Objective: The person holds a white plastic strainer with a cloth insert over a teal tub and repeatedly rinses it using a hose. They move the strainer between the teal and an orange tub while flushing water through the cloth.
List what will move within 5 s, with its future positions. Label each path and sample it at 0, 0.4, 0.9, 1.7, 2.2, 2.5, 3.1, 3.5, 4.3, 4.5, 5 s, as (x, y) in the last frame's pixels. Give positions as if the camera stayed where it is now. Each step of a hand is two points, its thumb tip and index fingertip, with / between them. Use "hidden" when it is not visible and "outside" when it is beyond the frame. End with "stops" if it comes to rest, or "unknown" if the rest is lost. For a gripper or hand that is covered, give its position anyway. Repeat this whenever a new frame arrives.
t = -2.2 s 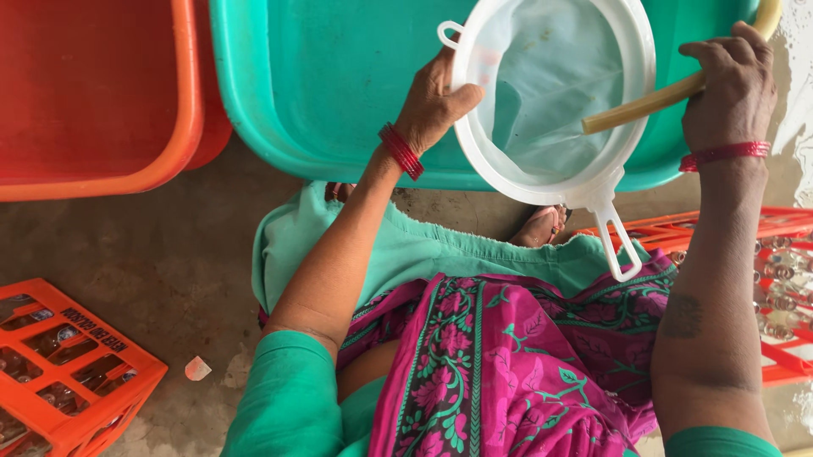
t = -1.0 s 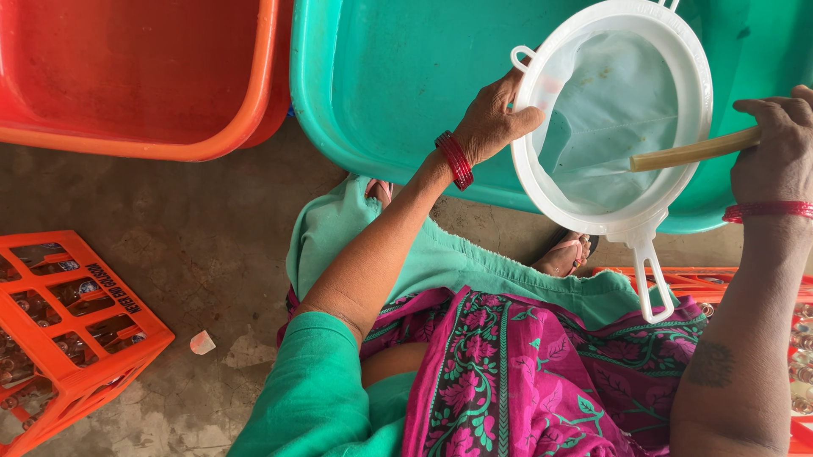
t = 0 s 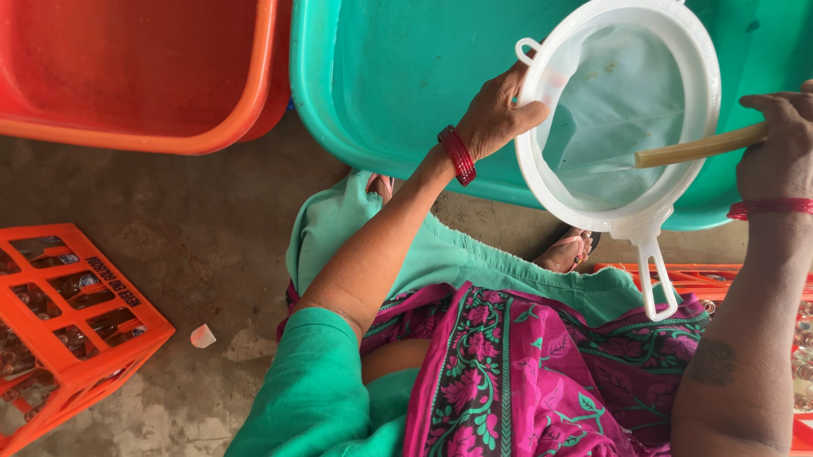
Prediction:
left hand: (540, 106)/(551, 84) (538, 107)/(552, 80) (535, 107)/(546, 78) (536, 109)/(545, 76) (536, 110)/(546, 75) (538, 109)/(547, 76) (541, 110)/(550, 78) (540, 110)/(551, 79) (541, 114)/(537, 93) (545, 116)/(535, 98) (546, 120)/(533, 106)

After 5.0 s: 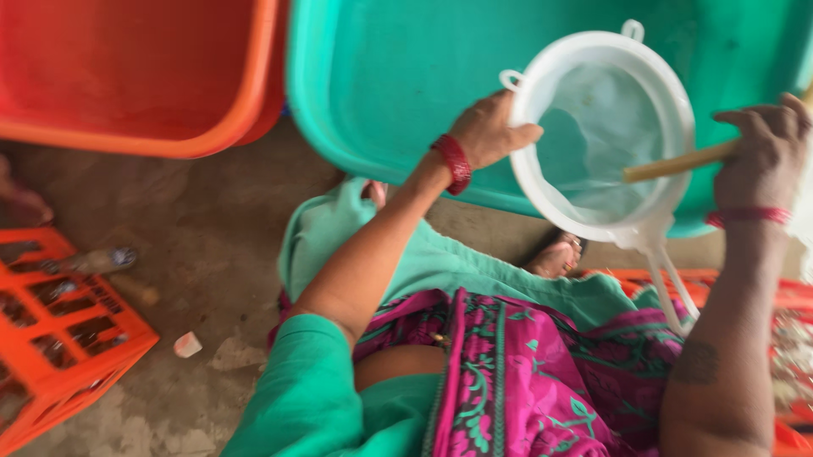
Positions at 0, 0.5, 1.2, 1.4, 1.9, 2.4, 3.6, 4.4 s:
white plastic strainer with cloth insert: (602, 137) (593, 134) (590, 136) (591, 136) (584, 140) (573, 145) (570, 144) (565, 144)
yellow hose: (699, 157) (690, 154) (685, 153) (684, 155) (674, 157) (659, 159) (655, 161) (653, 158)
left hand: (534, 128)/(521, 115) (523, 126)/(508, 110) (521, 128)/(507, 109) (521, 129)/(508, 112) (521, 135)/(515, 116) (517, 136)/(501, 115) (517, 137)/(502, 111) (511, 138)/(495, 115)
right hand: (747, 157)/(722, 132) (734, 149)/(710, 120) (725, 148)/(704, 120) (724, 148)/(704, 120) (714, 149)/(700, 120) (696, 147)/(690, 119) (687, 153)/(684, 124) (686, 152)/(685, 120)

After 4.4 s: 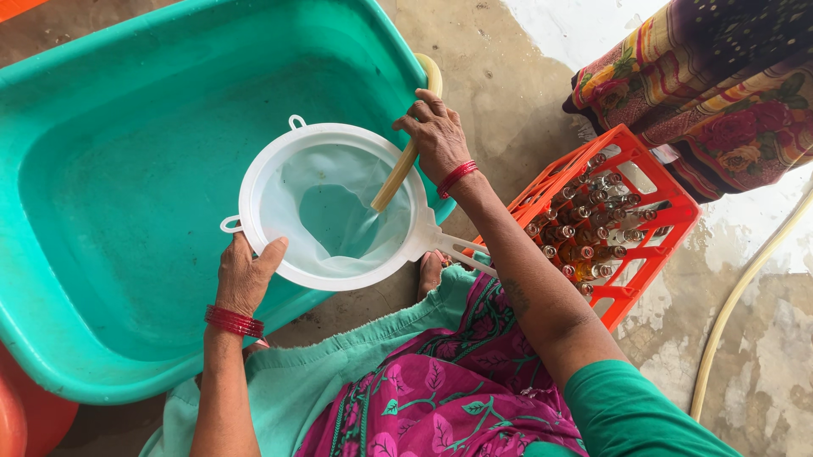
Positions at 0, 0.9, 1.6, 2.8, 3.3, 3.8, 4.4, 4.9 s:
white plastic strainer with cloth insert: (334, 207) (346, 195) (343, 191) (343, 193) (347, 192) (344, 195) (342, 198) (338, 200)
yellow hose: (405, 163) (418, 150) (418, 146) (421, 144) (424, 144) (427, 143) (428, 140) (417, 149)
left hand: (285, 242)/(268, 229) (294, 231)/(281, 220) (290, 228)/(281, 222) (293, 227)/(286, 227) (300, 225)/(289, 223) (298, 224)/(287, 220) stops
right hand: (421, 142)/(397, 127) (433, 128)/(405, 120) (437, 123)/(405, 118) (445, 122)/(414, 119) (448, 122)/(417, 119) (455, 124)/(422, 120) (458, 119)/(425, 117) (439, 123)/(409, 121)

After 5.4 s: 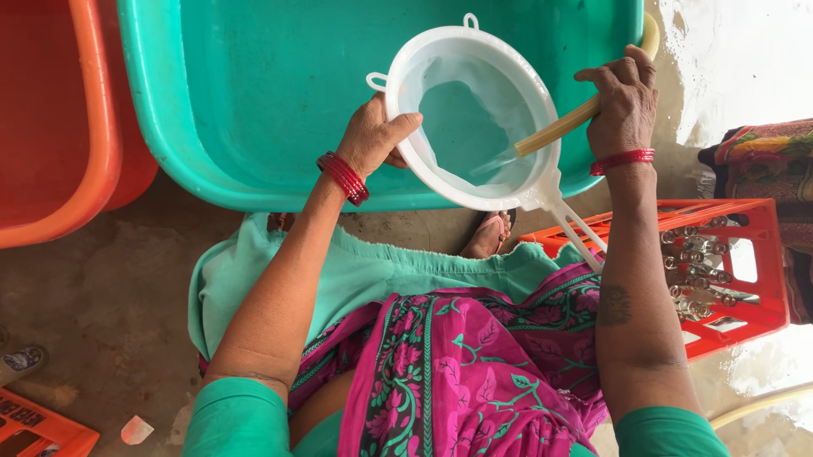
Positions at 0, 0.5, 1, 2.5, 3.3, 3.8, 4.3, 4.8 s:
white plastic strainer with cloth insert: (474, 119) (455, 114) (462, 99) (472, 97) (501, 116) (507, 117) (490, 119) (471, 107)
yellow hose: (573, 121) (572, 113) (576, 114) (579, 110) (594, 103) (606, 101) (593, 98) (578, 84)
left hand: (417, 115)/(409, 103) (394, 92)/(400, 79) (415, 41)/(416, 58) (412, 45)/(416, 50) (424, 103)/(421, 99) (431, 106)/(424, 101) (425, 119)/(422, 96) (433, 112)/(423, 96)
right hand: (609, 105)/(581, 81) (605, 103)/(583, 78) (611, 101)/(587, 75) (618, 99)/(593, 79) (625, 93)/(603, 65) (633, 85)/(612, 67) (620, 82)/(599, 68) (613, 70)/(586, 49)

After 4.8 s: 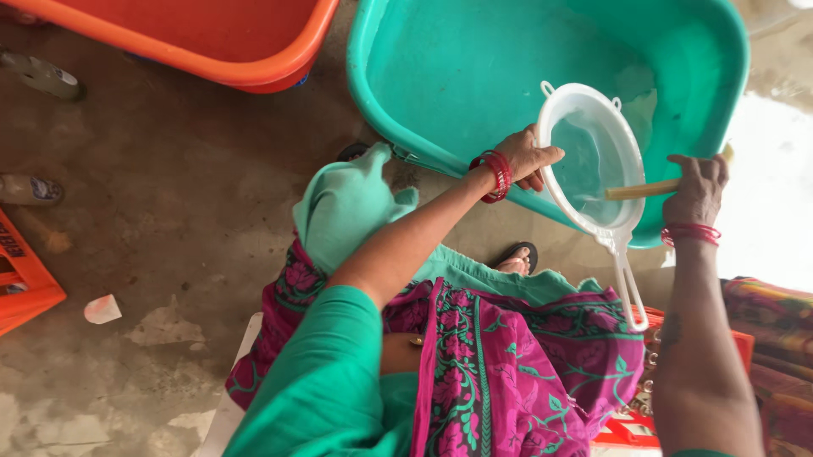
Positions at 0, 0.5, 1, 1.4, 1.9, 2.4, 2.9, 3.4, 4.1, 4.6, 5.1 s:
white plastic strainer with cloth insert: (591, 163) (579, 153) (557, 144) (580, 147) (564, 156) (624, 137) (619, 17) (358, 9) (372, 50) (379, 44) (417, 34)
yellow hose: (654, 189) (658, 173) (629, 160) (646, 158) (634, 167) (732, 102) (584, 38) outside (463, 23) (491, 58) (464, 136)
left hand: (564, 152)/(548, 139) (542, 138)/(535, 131) (517, 137)/(517, 130) (534, 134)/(526, 124) (529, 163)/(536, 141) (556, 103)/(559, 98) (504, 6)/outside (302, 33)/(292, 16) (304, 41)/(295, 27) (316, 41)/(299, 18) (331, 26)/(323, 1)
right hand: (685, 190)/(674, 166) (681, 174)/(674, 154) (662, 159)/(654, 154) (658, 188)/(657, 192) (657, 166)/(653, 169) (783, 100)/(766, 97) unknown

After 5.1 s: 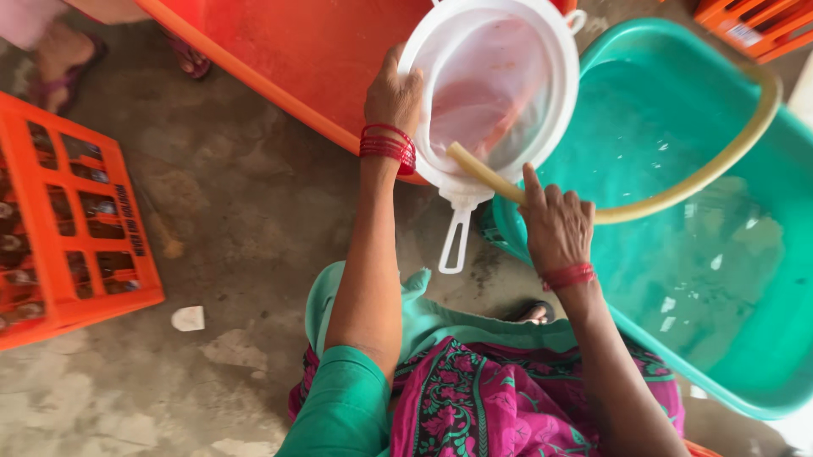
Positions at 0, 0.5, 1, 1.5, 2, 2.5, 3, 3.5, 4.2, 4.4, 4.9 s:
white plastic strainer with cloth insert: (488, 91) (463, 84) (447, 72) (449, 70) (451, 74) (465, 74) (468, 71) (494, 65) (487, 67) (486, 68) (477, 67)
yellow hose: (513, 193) (502, 182) (493, 185) (497, 189) (494, 189) (498, 193) (498, 195) (508, 198) (498, 196) stops
left hand: (411, 71)/(407, 47) (389, 57)/(374, 28) (368, 68)/(356, 39) (369, 61)/(357, 36) (370, 67)/(361, 45) (383, 61)/(375, 35) (379, 68)/(372, 47) (410, 69)/(401, 48) (400, 58)/(401, 74) (399, 56)/(401, 75) (395, 60)/(365, 51)
right hand: (521, 211)/(528, 168) (506, 203)/(510, 155) (499, 206)/(506, 161) (500, 210)/(506, 169) (500, 211)/(506, 170) (504, 214)/(505, 173) (505, 218)/(508, 178) (512, 225)/(517, 183) (496, 210)/(504, 176) stops

